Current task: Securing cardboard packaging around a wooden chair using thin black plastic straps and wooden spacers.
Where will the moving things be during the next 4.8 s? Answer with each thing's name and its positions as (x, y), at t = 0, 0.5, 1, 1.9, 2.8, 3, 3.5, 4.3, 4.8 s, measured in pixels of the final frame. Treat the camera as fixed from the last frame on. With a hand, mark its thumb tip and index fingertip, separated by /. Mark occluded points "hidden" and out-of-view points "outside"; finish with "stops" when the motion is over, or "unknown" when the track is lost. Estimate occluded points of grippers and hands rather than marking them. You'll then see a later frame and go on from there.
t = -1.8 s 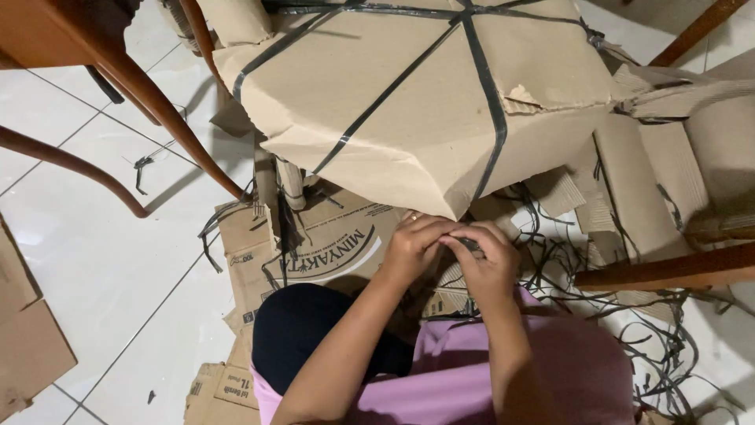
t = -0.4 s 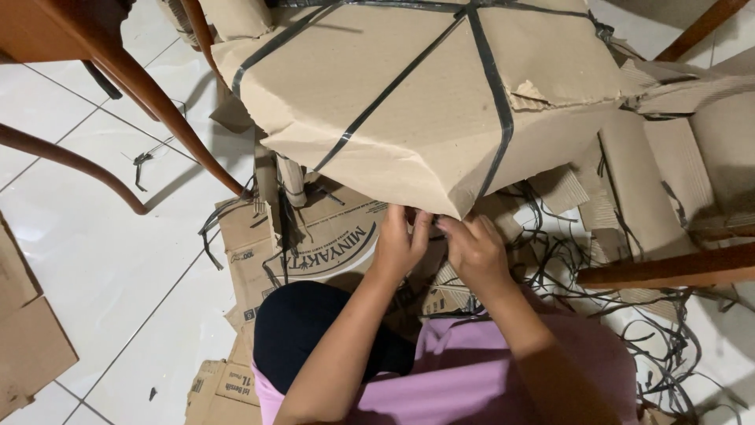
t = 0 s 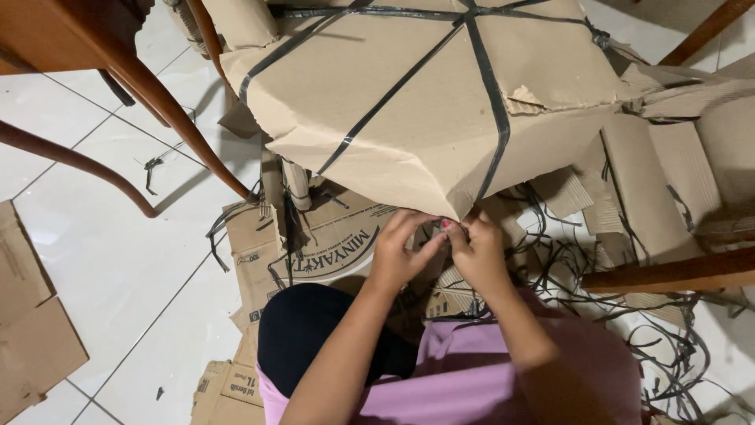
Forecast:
thin black plastic strap: (441, 227) (443, 230) (449, 230) (449, 232) (456, 231) (455, 230) (452, 227) (446, 233) (435, 242)
left hand: (445, 233)/(437, 217) (433, 223)/(430, 224) (435, 213)/(434, 228) (442, 222)/(442, 229) (451, 225)/(430, 221) (449, 227)/(429, 222) (441, 221)/(429, 217) (411, 218)/(412, 222) (467, 343)/(465, 320)
right hand: (446, 221)/(444, 214) (447, 221)/(456, 226) (476, 212)/(473, 211) (476, 216)/(474, 214) (465, 211)/(472, 207) (468, 211)/(461, 214) (460, 220)/(460, 221) (477, 214)/(478, 212) (502, 294)/(499, 291)

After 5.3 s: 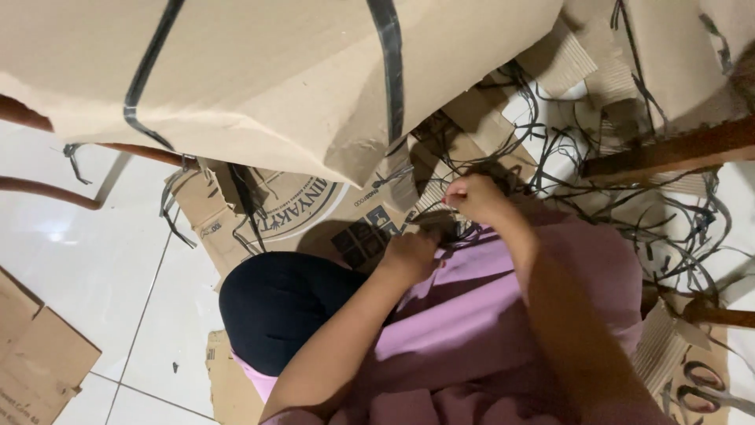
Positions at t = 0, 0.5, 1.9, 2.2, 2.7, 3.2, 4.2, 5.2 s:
thin black plastic strap: (448, 222) (448, 243) (457, 125) (424, 154) (413, 201) (419, 217) (398, 213) (404, 220)
left hand: (440, 260)/(431, 246) (432, 209)/(444, 215) (323, 173)/(318, 164) (348, 148)/(350, 148) (363, 207)/(363, 204) (410, 217)/(417, 217) (398, 211)/(389, 203) (407, 214)/(410, 216)
right hand: (448, 203)/(442, 198) (461, 255)/(458, 254) (487, 133)/(487, 130) (438, 150)/(449, 139) (427, 176)/(427, 174) (426, 222)/(429, 223) (414, 214)/(407, 218) (409, 220)/(405, 219)

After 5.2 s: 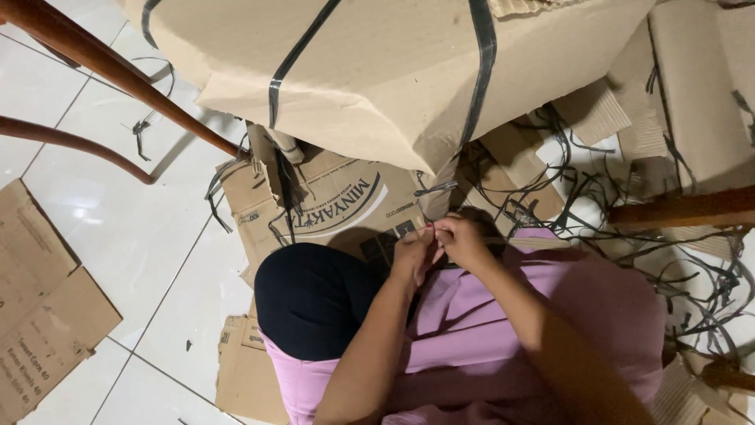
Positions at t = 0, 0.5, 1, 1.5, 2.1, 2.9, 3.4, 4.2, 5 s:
thin black plastic strap: (431, 229) (424, 225) (420, 218) (424, 222) (425, 222) (419, 218) (421, 207) (414, 205) (416, 213)
left hand: (432, 226)/(434, 229) (409, 219)/(411, 220) (405, 208)/(400, 210) (422, 212)/(419, 212) (423, 208)/(420, 205) (430, 217)/(434, 216) (427, 212)/(429, 217) (419, 228)/(397, 192) (423, 219)/(402, 214)
right hand: (434, 231)/(430, 230) (430, 234)/(436, 232) (435, 223)/(440, 227) (429, 222)/(433, 222) (429, 225)/(433, 222) (425, 220)/(426, 222) (433, 212)/(432, 211) (430, 224)/(422, 217) (431, 218)/(427, 216)

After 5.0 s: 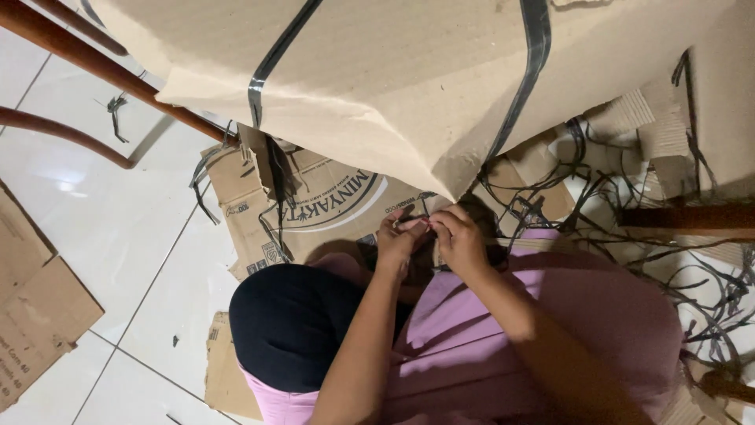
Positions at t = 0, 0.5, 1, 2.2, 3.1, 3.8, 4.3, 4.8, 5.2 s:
cardboard-wrapped wooden chair: (407, 57) (407, 57) (407, 57) (407, 57) (372, 0) (394, 31) (390, 43) (390, 43) (406, 45)
thin black plastic strap: (419, 220) (429, 216) (390, 249) (390, 249) (390, 249) (390, 249) (390, 249) hidden hidden
left hand: (424, 220)/(401, 211) (415, 212)/(400, 209) (448, 250)/(423, 234) (451, 215)/(419, 186) (405, 234)/(380, 201) (418, 262)/(376, 229) (403, 301)/(349, 279) (454, 291)/(391, 267) (407, 236)/(347, 224)
right hand: (433, 221)/(429, 219) (446, 218)/(444, 213) (539, 227)/(539, 219) (435, 214)/(439, 187) (403, 230)/(412, 227) (411, 265)/(416, 239) (512, 218)/(524, 186) (519, 98)/(546, 59) (506, 64)/(523, 61)

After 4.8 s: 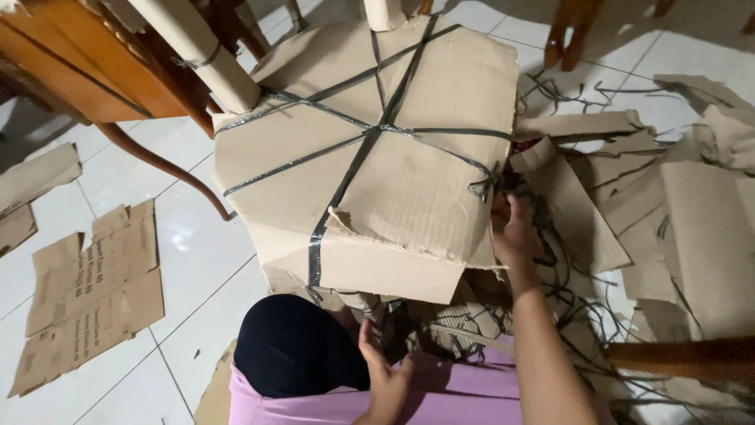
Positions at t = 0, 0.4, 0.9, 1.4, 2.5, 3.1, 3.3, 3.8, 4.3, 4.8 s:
cardboard-wrapped wooden chair: (368, 163) (374, 163) (389, 169) (422, 130) (355, 95) (338, 116) (333, 116) (330, 147) stops
left hand: (411, 354)/(367, 321) (380, 294)/(340, 274) (369, 294)/(346, 264) (355, 259)/(337, 213) (325, 184)/(304, 164) (325, 193)/(302, 177) (323, 197)/(300, 185) (358, 294)/(344, 248) (418, 353)/(434, 338) (418, 340)/(425, 334)
right hand: (484, 215)/(511, 194) (486, 194)/(499, 194) (506, 212)/(514, 212) (517, 203)/(508, 218) (437, 201)/(471, 183) (430, 214)/(468, 198) (425, 219)/(460, 206) (459, 290)/(481, 279) (441, 307)/(445, 304) (430, 329)/(429, 323)

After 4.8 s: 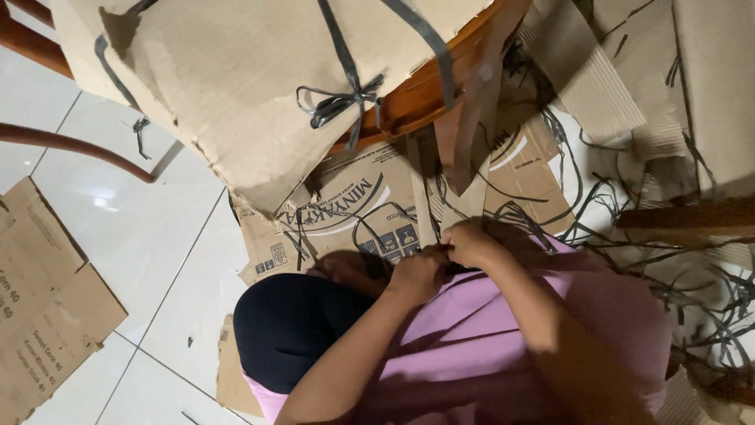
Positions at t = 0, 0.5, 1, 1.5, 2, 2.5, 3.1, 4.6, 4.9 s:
cardboard-wrapped wooden chair: (295, 71) (295, 71) (295, 71) (284, 40) (273, 48) (283, 20) (293, 0) stops
long cardboard strip: (484, 124) (484, 124) (484, 124) (474, 125) (490, 118) (556, 100) (498, 163) (505, 180) (489, 147)
left hand: (446, 273)/(449, 262) (445, 239)/(438, 211) (468, 167)/(448, 160) (466, 170)/(439, 162) (457, 171)/(447, 161) (469, 168)/(422, 148) (482, 191)/(477, 186) (502, 176)/(503, 164) (473, 137)/(479, 133)
right hand: (444, 250)/(440, 243) (470, 206)/(487, 215) (464, 206)/(478, 207) (482, 199)/(486, 200) (501, 186)/(502, 184) (526, 203)/(523, 191) (516, 227)/(560, 182) (520, 166)/(523, 169) (507, 130)/(499, 134)

